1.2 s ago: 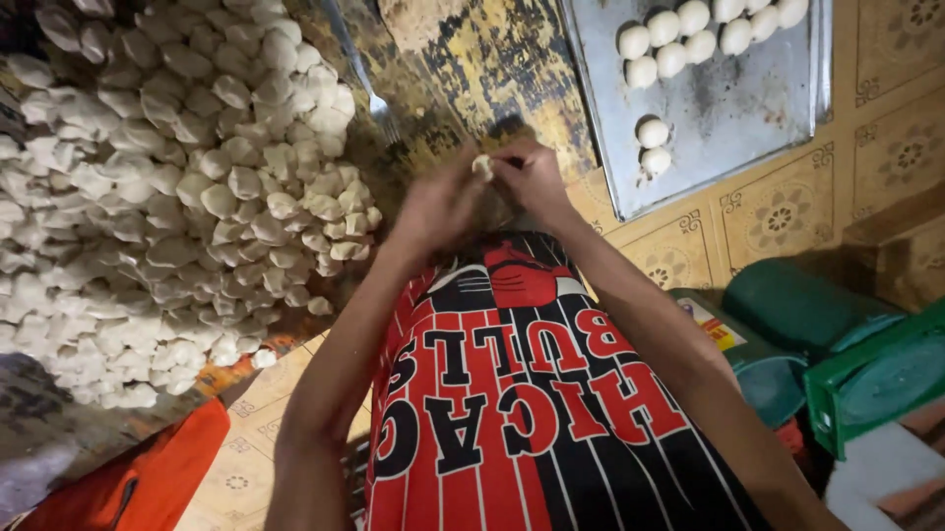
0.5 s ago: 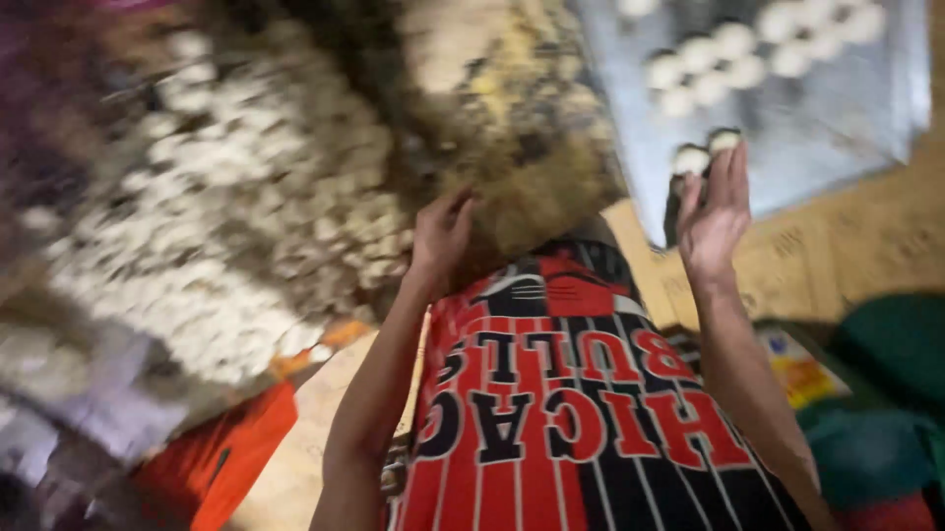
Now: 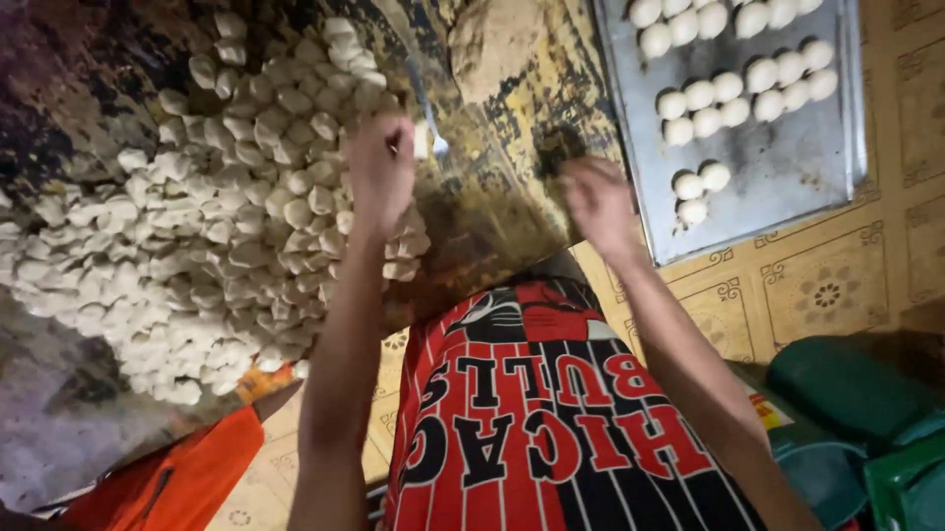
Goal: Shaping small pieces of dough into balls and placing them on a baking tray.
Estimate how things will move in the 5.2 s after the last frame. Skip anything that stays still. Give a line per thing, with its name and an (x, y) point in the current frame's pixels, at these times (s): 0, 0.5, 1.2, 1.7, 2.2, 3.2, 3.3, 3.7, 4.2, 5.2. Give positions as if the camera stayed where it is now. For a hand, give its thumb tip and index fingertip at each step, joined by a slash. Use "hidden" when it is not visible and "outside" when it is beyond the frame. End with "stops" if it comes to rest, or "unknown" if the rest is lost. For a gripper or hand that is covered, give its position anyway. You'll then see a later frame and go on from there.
small white dough ball: (419, 140) (480, 255) (476, 156) (490, 186) (512, 186) (526, 208) (540, 218) (732, 159) (715, 201) (715, 201)
small white dough ball: hidden hidden hidden hidden hidden hidden hidden hidden (429, 155) (479, 172)
left hand: (402, 133)/(405, 147) (489, 259)/(484, 261) (487, 176)/(472, 160) (492, 199)/(489, 183) (514, 196)/(514, 174) (513, 191)/(512, 163) (526, 194)/(530, 169) (518, 215)/(521, 197) (420, 152)/(431, 141) (481, 186)/(480, 172)
right hand: (568, 173)/(559, 178) (473, 73)/(481, 68) (489, 175)/(484, 161) (495, 203)/(493, 183) (519, 188)/(516, 182) (533, 213)/(528, 197) (549, 219)/(548, 203) (724, 193)/(738, 177) (618, 187)/(613, 184) (505, 143)/(496, 135)

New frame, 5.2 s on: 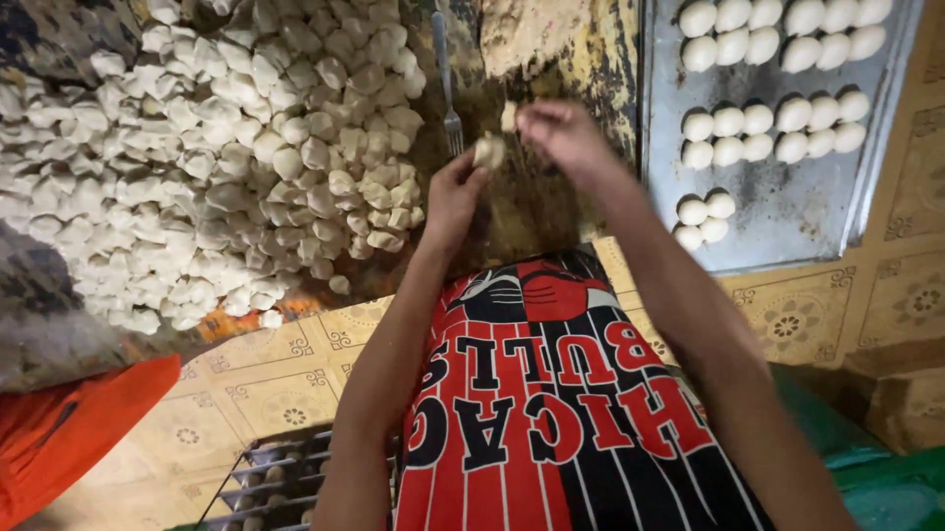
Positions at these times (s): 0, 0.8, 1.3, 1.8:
small white dough ball: (489, 152) (509, 176) (532, 189) (534, 187)
left hand: (488, 167)/(489, 153) (513, 192)/(514, 167) (537, 188)/(540, 177) (545, 232)/(546, 187)
right hand: (522, 130)/(514, 119) (514, 191)/(507, 172) (534, 195)/(539, 189) (538, 202)/(534, 187)

